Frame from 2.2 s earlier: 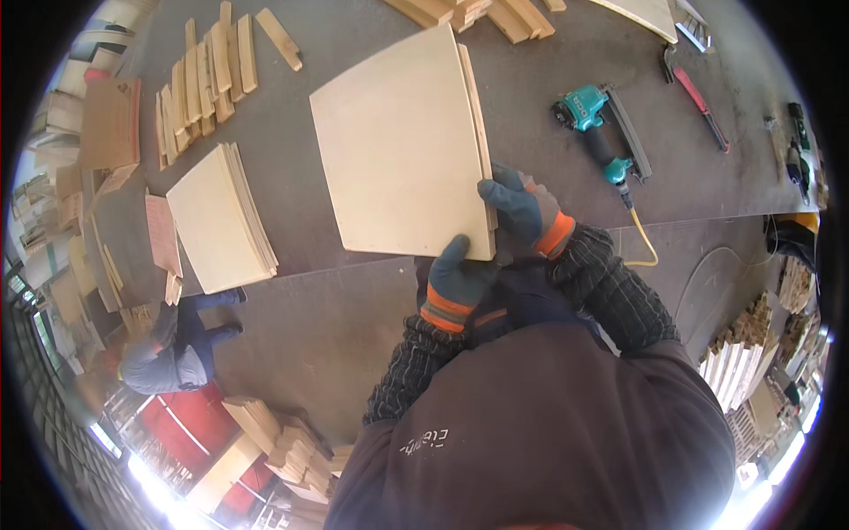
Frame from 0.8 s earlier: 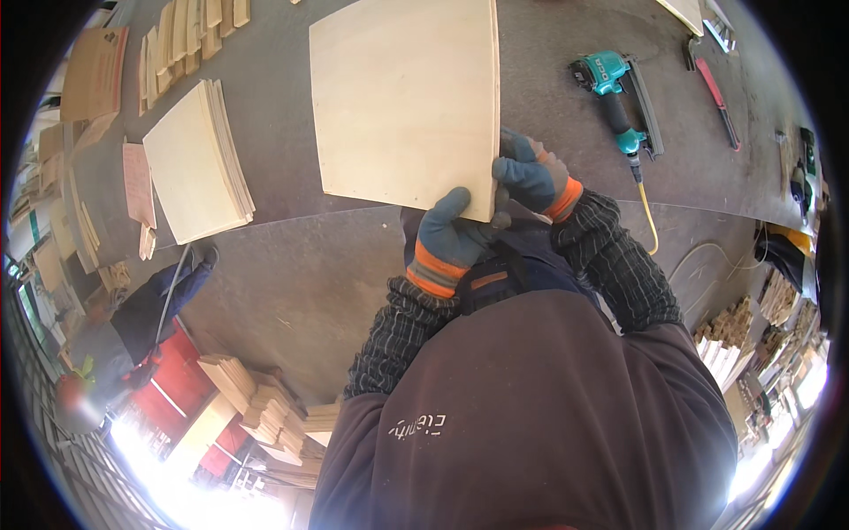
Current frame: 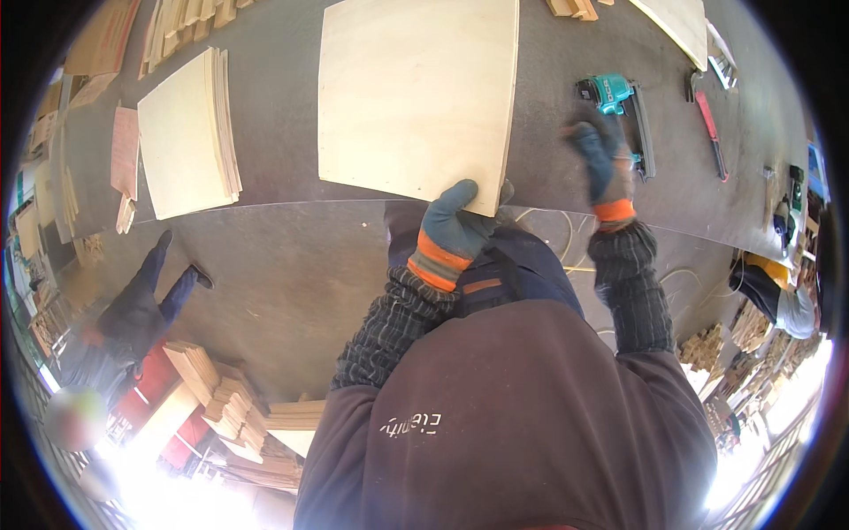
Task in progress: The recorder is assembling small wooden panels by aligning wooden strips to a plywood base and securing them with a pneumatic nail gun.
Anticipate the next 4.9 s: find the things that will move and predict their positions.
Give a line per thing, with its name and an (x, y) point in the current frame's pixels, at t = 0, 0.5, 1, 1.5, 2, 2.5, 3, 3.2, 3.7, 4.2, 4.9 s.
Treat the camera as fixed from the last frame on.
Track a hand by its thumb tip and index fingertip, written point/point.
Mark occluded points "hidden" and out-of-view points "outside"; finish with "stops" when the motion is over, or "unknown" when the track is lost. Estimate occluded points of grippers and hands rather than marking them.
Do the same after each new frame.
square plywood panel with frame: (418, 95) (421, 94) (421, 93) (421, 93) (420, 84) (422, 75) (462, 105) (440, 130) (399, 110) (394, 114) (409, 124)
teal pneumatic nail gun: (616, 111) (618, 115) (576, 180) (585, 170) (623, 117) (618, 122) (618, 122) (618, 122) (618, 122) (608, 120) (597, 91)
short wooden strip: hidden hidden hidden hidden hidden (502, 78) (492, 95) (488, 103) (476, 124) (460, 130) (478, 141)
left hand: (468, 182)/(489, 161) (486, 174)/(499, 158) (490, 169)/(501, 158) (490, 170)/(498, 156) (474, 179)/(486, 161) (455, 175)/(457, 168) (536, 29)/(501, 17) (511, 35)/(495, 31) (485, 22)/(467, 26) (472, 25)/(452, 27) (476, 32)/(477, 30)
right hand: (577, 131)/(581, 108) (612, 142)/(618, 121) (584, 219)/(564, 190) (591, 206)/(579, 185) (581, 129)/(586, 104) (511, 106)/(489, 103) (526, 118)/(504, 114) (504, 124)/(480, 120) (537, 117)/(543, 103) (599, 137)/(611, 124) (567, 125)/(561, 119)

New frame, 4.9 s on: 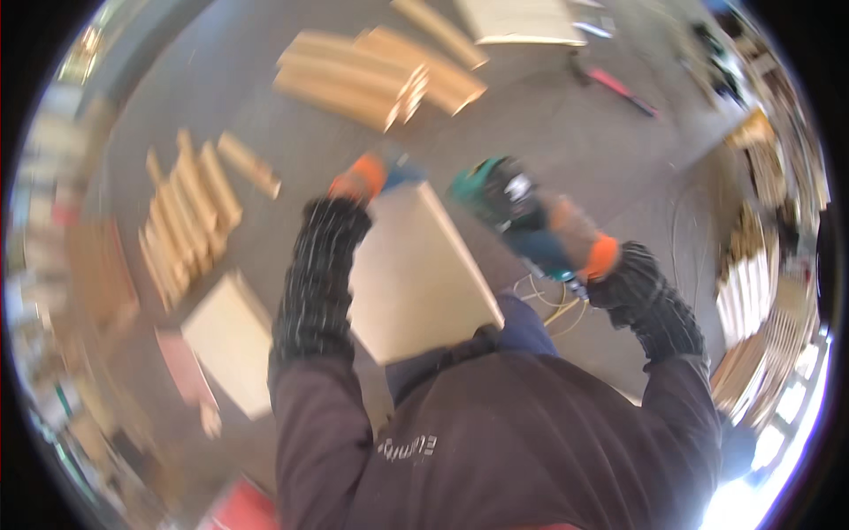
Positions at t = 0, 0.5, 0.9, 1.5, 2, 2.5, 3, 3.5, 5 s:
square plywood panel with frame: (411, 272) (429, 273) (438, 267) (442, 265) (443, 263) (433, 271) (384, 258) (357, 244) (373, 229)
teal pneumatic nail gun: (515, 215) (470, 200) (468, 202) (495, 248) (518, 282) (541, 297) (564, 194) (575, 176) (582, 178)
left hand: (412, 174)/(411, 168) (441, 170)/(438, 162) (446, 158)/(434, 157) (449, 165)/(447, 155) (440, 170)/(454, 156) (433, 175)/(448, 163) (317, 169)/(322, 160) (279, 297)/(284, 283) (368, 316)/(375, 311)
right hand: (512, 237)/(506, 230) (481, 223)/(479, 214) (479, 225)/(477, 219) (503, 268)/(506, 267) (523, 308)/(523, 302) (543, 320)/(542, 314) (575, 203)/(569, 174) (575, 185)/(580, 156) (492, 215)/(479, 190)

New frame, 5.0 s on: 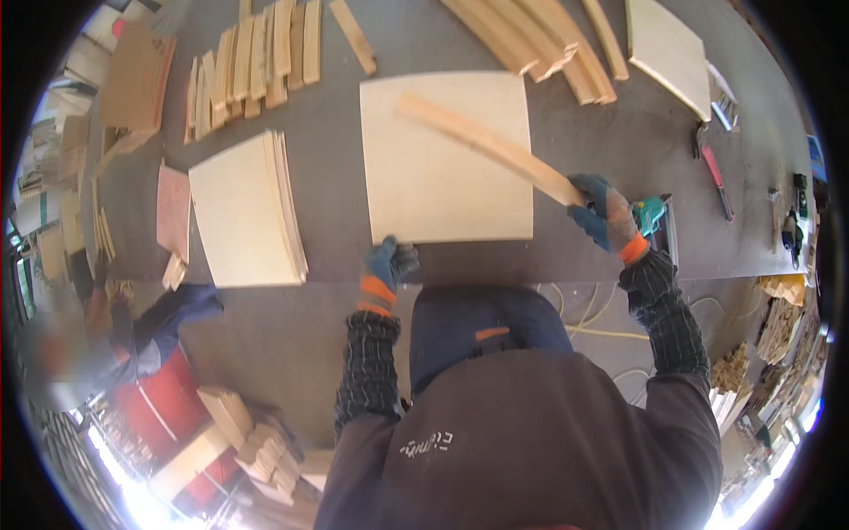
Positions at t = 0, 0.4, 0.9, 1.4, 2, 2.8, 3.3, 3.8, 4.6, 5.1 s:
teal pneumatic nail gun: (651, 219) (651, 219) (651, 219) (651, 219) (651, 219) (651, 219) (651, 219) (651, 219) (604, 262) (561, 263)
curved wooden strip: (491, 146) (455, 265) (451, 239) hidden hidden hidden hidden hidden hidden hidden
left hand: (392, 239)/(400, 238) (390, 282)/(387, 259) (384, 255)/(369, 242) (382, 232)/(375, 223) (384, 233)/(376, 221) (384, 233)/(378, 219) (433, 244)/(426, 216) (488, 235)/(490, 220) stops
right hand: (573, 211)/(572, 181) (536, 265)/(525, 246) (520, 247)/(533, 222) (526, 228)/(534, 214) (527, 228)/(535, 213) (528, 221)/(539, 208) (524, 223)/(532, 212) (581, 231)/(594, 213) (598, 272)/(597, 265) (553, 274)/(552, 270)

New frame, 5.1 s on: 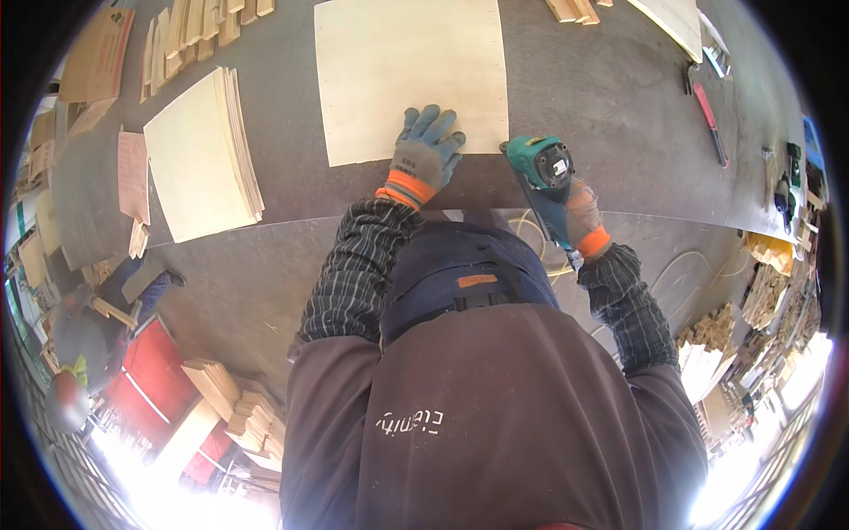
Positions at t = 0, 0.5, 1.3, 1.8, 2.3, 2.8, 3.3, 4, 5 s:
square plywood panel with frame: (413, 77) (410, 75) (411, 69) (409, 68) (411, 67) (413, 68) (413, 70) (420, 61) (232, 126)
teal pneumatic nail gun: (544, 183) (554, 180) (374, 159) (402, 160) (477, 164) (521, 168) (552, 169) (616, 134) (616, 134)
left hand: (459, 155)/(462, 139) (454, 156)/(455, 134) (350, 157)/(347, 149) (352, 156)/(348, 150) (347, 160)/(343, 153) (344, 162)/(339, 153) (343, 161)/(338, 154) (357, 131)/(343, 129) (319, 179)/(345, 178)
right hand: (535, 195)/(534, 191) (547, 192)/(540, 179) (382, 173)/(391, 169) (410, 172)/(416, 167) (483, 181)/(487, 177) (522, 185)/(523, 181) (552, 181)/(552, 177) (506, 134)/(521, 110) (472, 190)/(462, 143)

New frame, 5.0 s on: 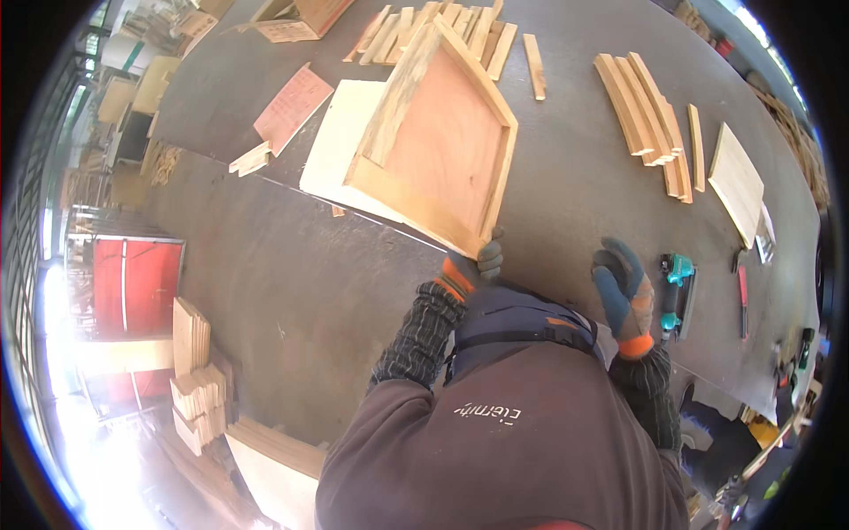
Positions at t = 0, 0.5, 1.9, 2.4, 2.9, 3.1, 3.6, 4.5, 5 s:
square plywood panel with frame: (438, 139) (364, 129) (647, 197) (727, 222) (740, 191) stops
square plywood sheet: (338, 143) (338, 143) (338, 143) (338, 143) (338, 143) (338, 143) (338, 143) (369, 148) (485, 178)
left hand: (475, 223)/(498, 233) (316, 214)/(333, 209) (558, 209)/(563, 215) (552, 239)/(552, 242) (431, 328)/(433, 332) (436, 323)/(435, 327) (401, 213)/(382, 224) (386, 214)/(387, 223) (529, 272)/(523, 286)
right hand: (604, 273)/(609, 242) (610, 296)/(612, 279) (654, 287)/(643, 259) (727, 269)/(720, 256) (720, 234)/(710, 224) (696, 259)/(692, 251) (662, 305)/(662, 294) (631, 282)/(630, 272) (554, 255)/(548, 245)

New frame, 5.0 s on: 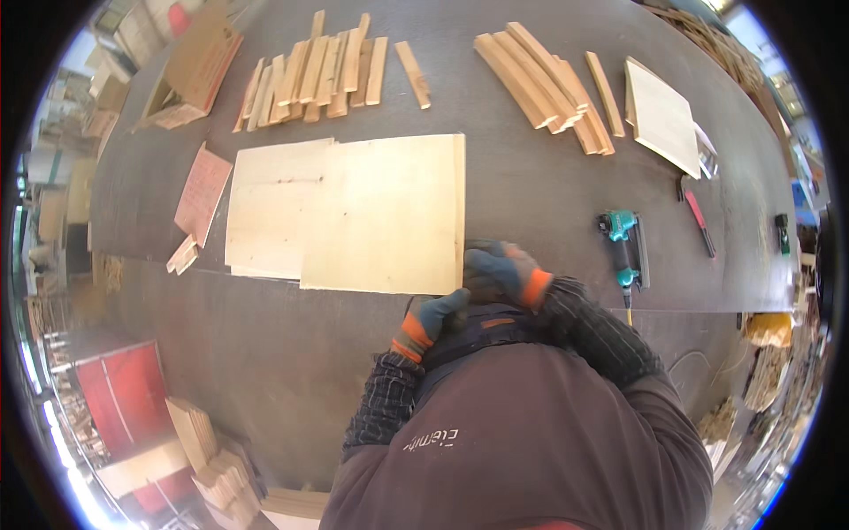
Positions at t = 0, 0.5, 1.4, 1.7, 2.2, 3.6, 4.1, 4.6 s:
square plywood sheet: (387, 215) (463, 199) (457, 189) (442, 178) (464, 172) (477, 185) stops
curved wooden strip: (548, 64) (548, 64) (548, 64) (547, 67) (539, 233) hidden hidden hidden
left hand: (461, 289)/(460, 303) (417, 252)/(427, 253) (399, 258)/(406, 254) (381, 258)/(392, 254) (413, 242)/(421, 238) (412, 257)/(405, 244) stops
right hand: (481, 263)/(474, 253) (522, 244)/(520, 239) (571, 118)/(588, 106) (562, 114)/(578, 107) (539, 250)/(535, 228) (540, 256)/(538, 242) (538, 250)/(536, 245) (538, 249)/(535, 246)

